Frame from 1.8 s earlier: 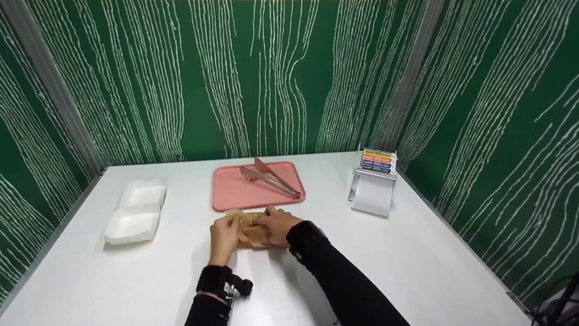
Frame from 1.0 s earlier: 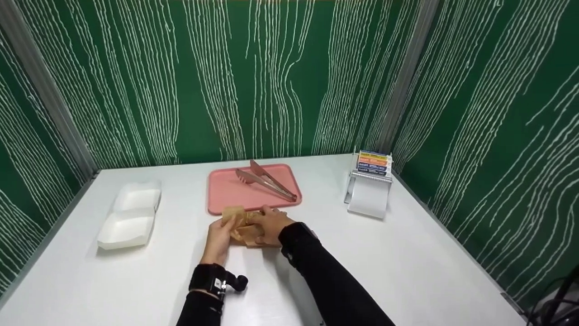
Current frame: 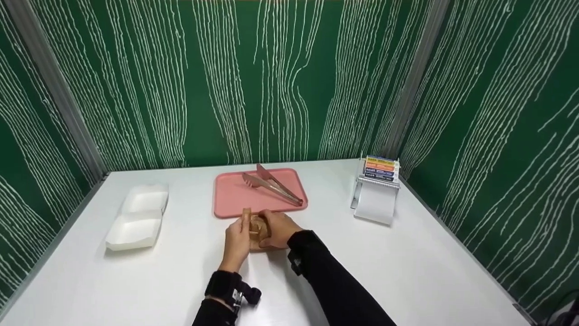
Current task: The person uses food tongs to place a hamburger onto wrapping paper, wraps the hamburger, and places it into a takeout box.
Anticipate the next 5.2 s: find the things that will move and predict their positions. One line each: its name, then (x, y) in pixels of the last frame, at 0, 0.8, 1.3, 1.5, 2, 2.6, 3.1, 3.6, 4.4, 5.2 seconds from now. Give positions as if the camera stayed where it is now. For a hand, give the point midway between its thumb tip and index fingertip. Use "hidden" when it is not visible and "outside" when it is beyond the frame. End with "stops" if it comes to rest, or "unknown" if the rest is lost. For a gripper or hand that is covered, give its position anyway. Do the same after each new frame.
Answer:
left hand: (263, 217) (257, 224) (249, 237) (246, 235) (252, 231) (249, 232) (250, 229) (254, 238) (254, 232) (277, 233)
right hand: (271, 227) (266, 225) (262, 235) (261, 237) (262, 239) (261, 239) (262, 239) (262, 241) (265, 230) (271, 221)

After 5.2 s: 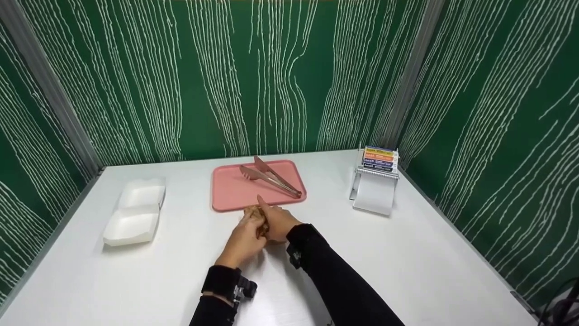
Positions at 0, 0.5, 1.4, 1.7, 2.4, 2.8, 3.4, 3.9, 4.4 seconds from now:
hamburger wrapped in brown paper: (258, 224) (266, 225) (268, 231) stops
right hand: (270, 214) (283, 211) (286, 224) (286, 223) (289, 219) (288, 220) (286, 222) (292, 220) unknown

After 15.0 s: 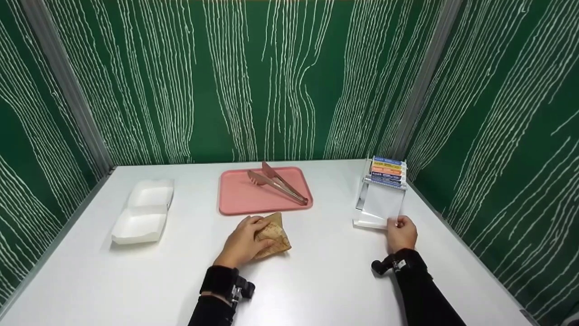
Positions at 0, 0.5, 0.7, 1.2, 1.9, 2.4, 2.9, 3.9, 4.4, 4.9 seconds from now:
blue sticker label: (385, 182) (385, 182) (385, 182) (385, 182) (385, 182) (385, 182) (385, 182) (385, 183) (385, 182) (380, 168)
right hand: (402, 220) (403, 220) (403, 219) (403, 220) (404, 221) (403, 221) (404, 220) (412, 186) (413, 186) (405, 164)

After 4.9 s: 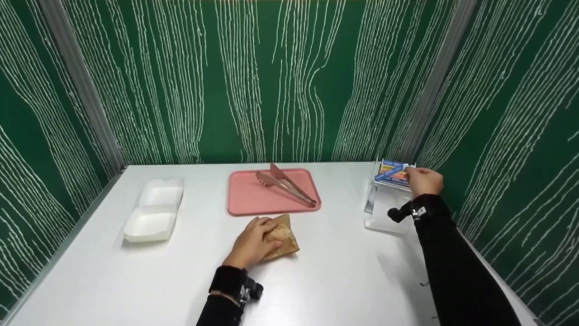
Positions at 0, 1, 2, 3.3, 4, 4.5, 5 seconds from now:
blue sticker label: (390, 172) (297, 222) (285, 230) (286, 233) stops
right hand: (415, 168) (311, 211) (298, 225) (296, 216) (291, 226) (291, 231) (288, 238)

